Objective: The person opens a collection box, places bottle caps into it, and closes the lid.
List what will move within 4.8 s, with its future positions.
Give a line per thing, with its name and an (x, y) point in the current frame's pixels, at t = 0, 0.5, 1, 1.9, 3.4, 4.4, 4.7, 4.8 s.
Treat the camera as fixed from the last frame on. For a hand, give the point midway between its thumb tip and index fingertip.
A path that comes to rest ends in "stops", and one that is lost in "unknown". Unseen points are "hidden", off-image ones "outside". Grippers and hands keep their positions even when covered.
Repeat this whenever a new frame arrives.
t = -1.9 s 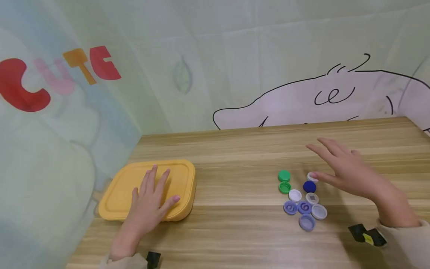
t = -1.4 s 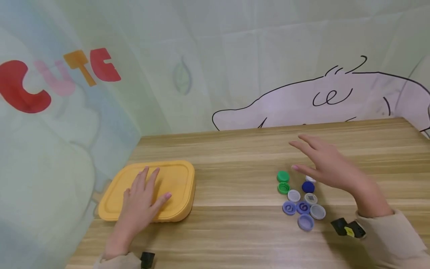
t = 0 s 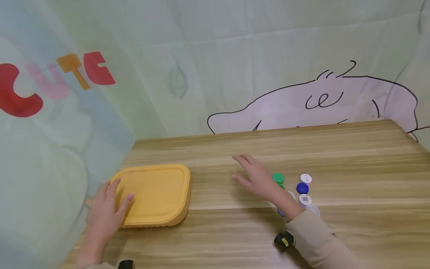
yellow plastic box: (143, 203) (143, 203) (144, 202) (144, 203) (173, 201) (201, 203) (209, 204) (211, 204)
yellow plastic lid: (142, 195) (142, 195) (144, 195) (144, 195) (173, 193) (201, 195) (209, 195) (211, 195)
left hand: (120, 184) (108, 182) (102, 189) (98, 191) (126, 186) (154, 184) (162, 185) (163, 185)
right hand: (225, 166) (213, 171) (202, 176) (187, 185) (206, 184) (236, 185) (245, 186) (246, 187)

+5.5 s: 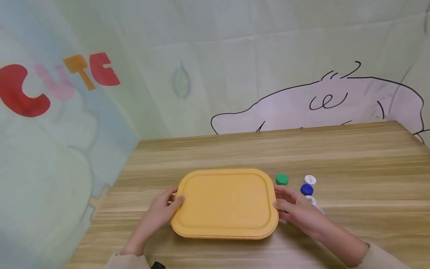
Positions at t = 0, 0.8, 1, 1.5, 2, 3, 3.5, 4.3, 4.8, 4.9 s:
yellow plastic box: (225, 211) (237, 223) (239, 227) stops
yellow plastic lid: (226, 203) (237, 216) (239, 220) (239, 220) (239, 221) (240, 211) (241, 188) (233, 160) (233, 162) (233, 164)
left hand: (177, 191) (186, 204) (186, 207) (183, 206) (182, 207) (183, 198) (184, 178) (186, 155) (189, 163) (190, 166)
right hand: (263, 192) (279, 204) (281, 207) (280, 203) (281, 203) (284, 194) (281, 172) (262, 150) (259, 152) (259, 154)

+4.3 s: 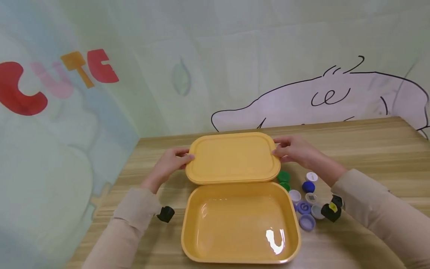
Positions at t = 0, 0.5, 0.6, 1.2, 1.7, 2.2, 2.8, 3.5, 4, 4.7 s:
yellow plastic lid: (233, 158) (233, 160) (233, 162) (237, 170) (240, 173) stops
left hand: (186, 153) (189, 160) (190, 163) (196, 173) (197, 173) (190, 172) (190, 191) (194, 193) stops
right hand: (262, 147) (259, 149) (260, 152) (263, 159) (266, 161) (270, 158) (286, 157) (308, 168) (304, 173) (299, 177)

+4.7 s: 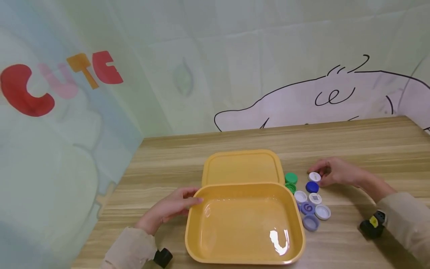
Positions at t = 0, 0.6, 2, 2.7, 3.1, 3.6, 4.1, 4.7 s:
white bottle cap: (314, 177) (310, 168) (261, 167) (235, 175) (222, 188) (214, 209) (212, 233) (213, 239)
right hand: (303, 177) (297, 168) (250, 169) (225, 177) (214, 189) (207, 210) (205, 233) (206, 238)

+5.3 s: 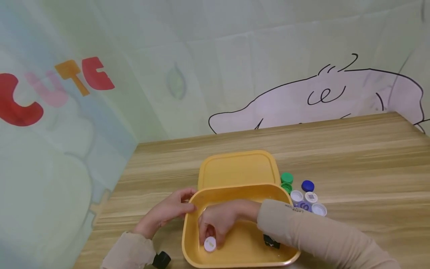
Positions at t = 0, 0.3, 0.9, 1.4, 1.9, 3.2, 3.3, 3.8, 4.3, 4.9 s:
right hand: (203, 243) (203, 242) (211, 214) (223, 193) (245, 182) (273, 173) (274, 173) (276, 176) (277, 180) (277, 180)

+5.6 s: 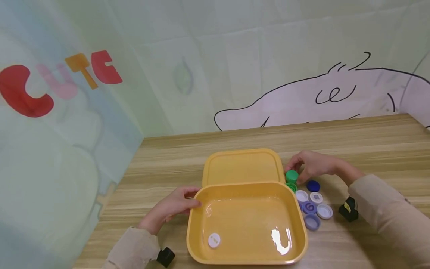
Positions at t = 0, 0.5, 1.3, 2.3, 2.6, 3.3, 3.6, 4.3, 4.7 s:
green bottle cap: (292, 176) (292, 174) (287, 170) (272, 165) (267, 165) (255, 170) (248, 171) (238, 178) (233, 184)
right hand: (282, 178) (282, 178) (277, 172) (262, 167) (257, 167) (246, 171) (239, 173) (229, 179) (226, 185)

